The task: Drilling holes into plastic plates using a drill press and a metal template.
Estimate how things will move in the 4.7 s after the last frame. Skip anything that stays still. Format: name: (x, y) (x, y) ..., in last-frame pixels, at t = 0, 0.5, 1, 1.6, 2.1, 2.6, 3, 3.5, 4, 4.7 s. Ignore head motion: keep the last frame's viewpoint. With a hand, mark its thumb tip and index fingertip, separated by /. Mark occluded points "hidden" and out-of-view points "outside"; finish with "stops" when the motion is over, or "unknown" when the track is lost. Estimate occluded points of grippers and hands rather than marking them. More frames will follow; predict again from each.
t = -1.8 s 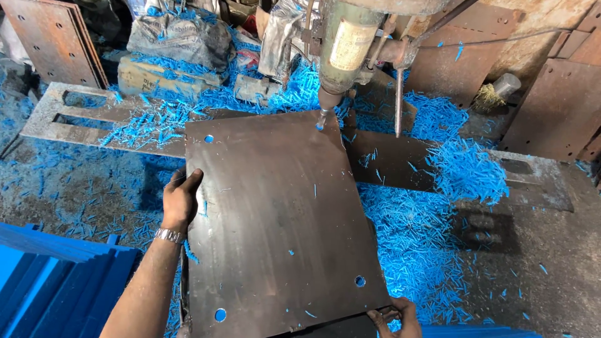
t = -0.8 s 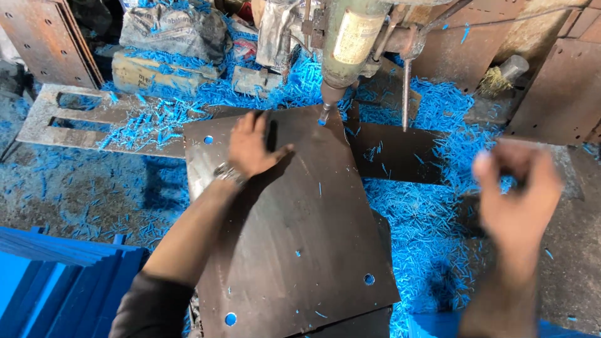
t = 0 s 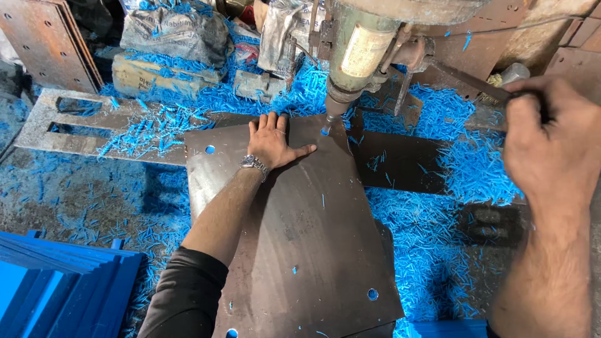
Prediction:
drill press feed lever with black knob: (479, 85) (459, 116) (446, 122) (438, 120) (436, 118) (435, 120) (431, 123) (429, 123) (425, 123) (420, 125)
right hand: (528, 100)/(515, 89) (463, 143)/(470, 145) (448, 157)/(458, 158) (440, 163)/(448, 162) (437, 158)/(439, 163) (434, 159)/(438, 166) (431, 163)/(430, 167) (425, 165)/(428, 168) (419, 163)/(420, 166) (409, 163)/(415, 164)

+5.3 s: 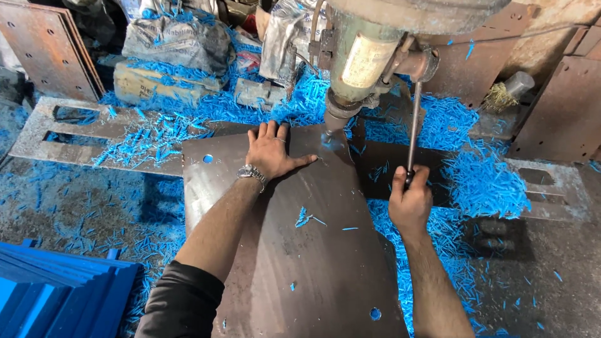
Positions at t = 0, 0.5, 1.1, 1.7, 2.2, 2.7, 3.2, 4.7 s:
drill press feed lever with black knob: (414, 133) (413, 131) (410, 129) (404, 122) (401, 113) (398, 109) (398, 102) (398, 93)
right hand: (399, 171)/(408, 172) (397, 169)/(406, 167) (390, 164)/(400, 166) (384, 152)/(394, 153) (380, 140)/(394, 143) (377, 134)/(396, 136) (377, 122)/(396, 123) (382, 107)/(403, 97)

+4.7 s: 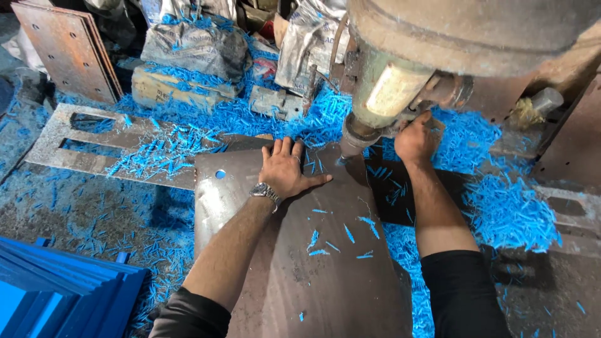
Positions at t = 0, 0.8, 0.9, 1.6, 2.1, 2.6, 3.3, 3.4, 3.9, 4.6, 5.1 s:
brown metal template on stacked blue plastic plates: (299, 261) (300, 263) (301, 262) (297, 262) (294, 272) (292, 282) (285, 279) (273, 280) (246, 305) (256, 298) (276, 284)
drill press feed lever with black knob: (423, 113) (422, 111) (424, 110) (422, 116) (511, 161) (596, 115) stops
left hand: (328, 181)/(300, 144) (329, 183)/(300, 148) (330, 184)/(302, 149) (328, 187)/(301, 146) (330, 190)/(298, 150) (313, 237)/(297, 200) outside outside outside (122, 330)/(113, 320) (147, 283)/(139, 269)
right hand: (404, 125)/(427, 115) (411, 118)/(417, 111) (409, 113)/(417, 107) (418, 112)/(425, 106) outside/(579, 201) (430, 249)/(441, 242) (370, 315)/(395, 326) outside (372, 289)/(385, 272) outside/(407, 307) outside/(423, 306)

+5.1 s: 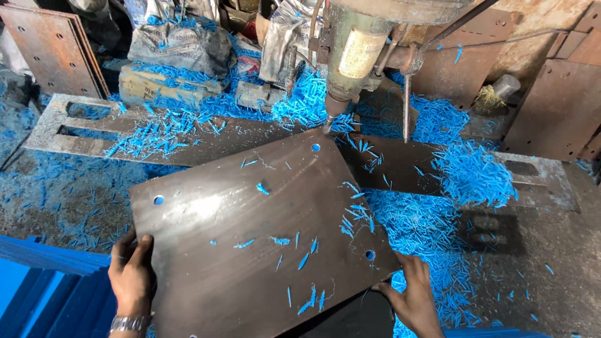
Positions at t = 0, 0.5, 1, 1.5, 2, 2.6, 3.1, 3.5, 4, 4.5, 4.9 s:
brown metal template on stacked blue plastic plates: (263, 239) (274, 228) (274, 226) (273, 230) (275, 228) (269, 228) stops
drill press feed lever with black knob: (462, 22) (462, 22) (462, 22) (462, 22) (462, 22) (462, 22) (458, 63) (421, 113) (419, 112) stops
left hand: (144, 241)/(136, 231) (164, 219)/(156, 211) (167, 222)/(155, 215) (309, 178)/(282, 147) (262, 127)/(248, 121) (320, 154)/(289, 126) stops
right hand: (374, 285)/(395, 253) (380, 272)/(403, 242) (379, 269)/(401, 240) (379, 271)/(398, 242) (383, 271)/(403, 241) (480, 107)/(511, 97) (513, 53)/(517, 57) (439, 156)/(446, 148) (439, 158)/(439, 154) (432, 160)/(440, 154) (430, 164)/(436, 159)

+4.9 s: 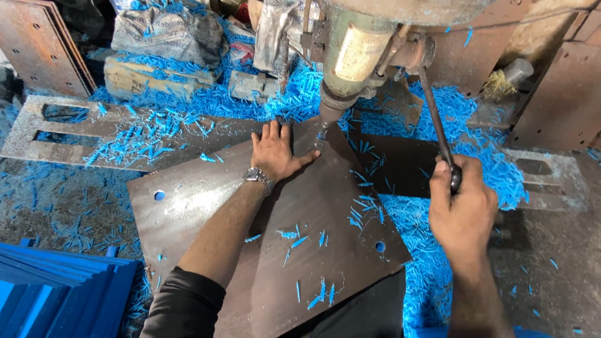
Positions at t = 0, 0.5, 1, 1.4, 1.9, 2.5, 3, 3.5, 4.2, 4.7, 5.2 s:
drill press feed lever with black knob: (437, 122) (431, 123) (428, 124) (425, 125) (423, 125) (419, 127) (414, 125) (409, 123) (404, 118) (402, 111) (399, 108)
right hand: (443, 168)/(450, 162) (430, 169)/(434, 167) (426, 170)/(426, 169) (421, 168)/(427, 170) (414, 169)/(422, 172) (407, 171)/(418, 170) (399, 170)/(412, 170) (393, 164)/(402, 163) (386, 152)/(399, 153) (382, 144)/(395, 144) (378, 137)/(392, 136)

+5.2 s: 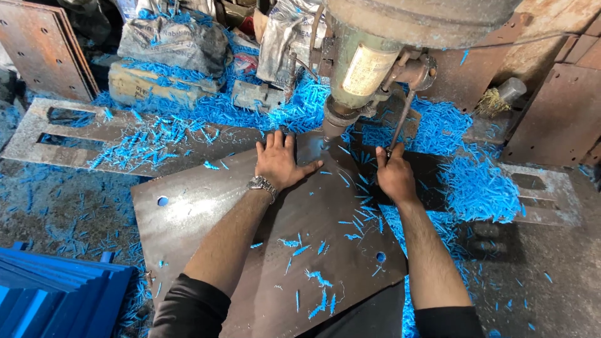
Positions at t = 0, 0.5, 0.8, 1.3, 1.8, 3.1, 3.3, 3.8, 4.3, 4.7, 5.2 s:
drill press feed lever with black knob: (401, 123) (403, 119) (403, 117) (399, 114) (399, 108) (397, 106) (397, 104) (392, 104) (391, 104) (392, 103) (392, 108)
right hand: (379, 150)/(393, 150) (380, 144)/(396, 143) (378, 141)/(397, 139) (377, 131)/(395, 130) (378, 123)/(397, 120) (385, 117)/(402, 104) (384, 103)/(391, 107) (375, 111)/(384, 101) (386, 85)/(382, 80) (377, 91)/(382, 91) (380, 102)/(387, 107)

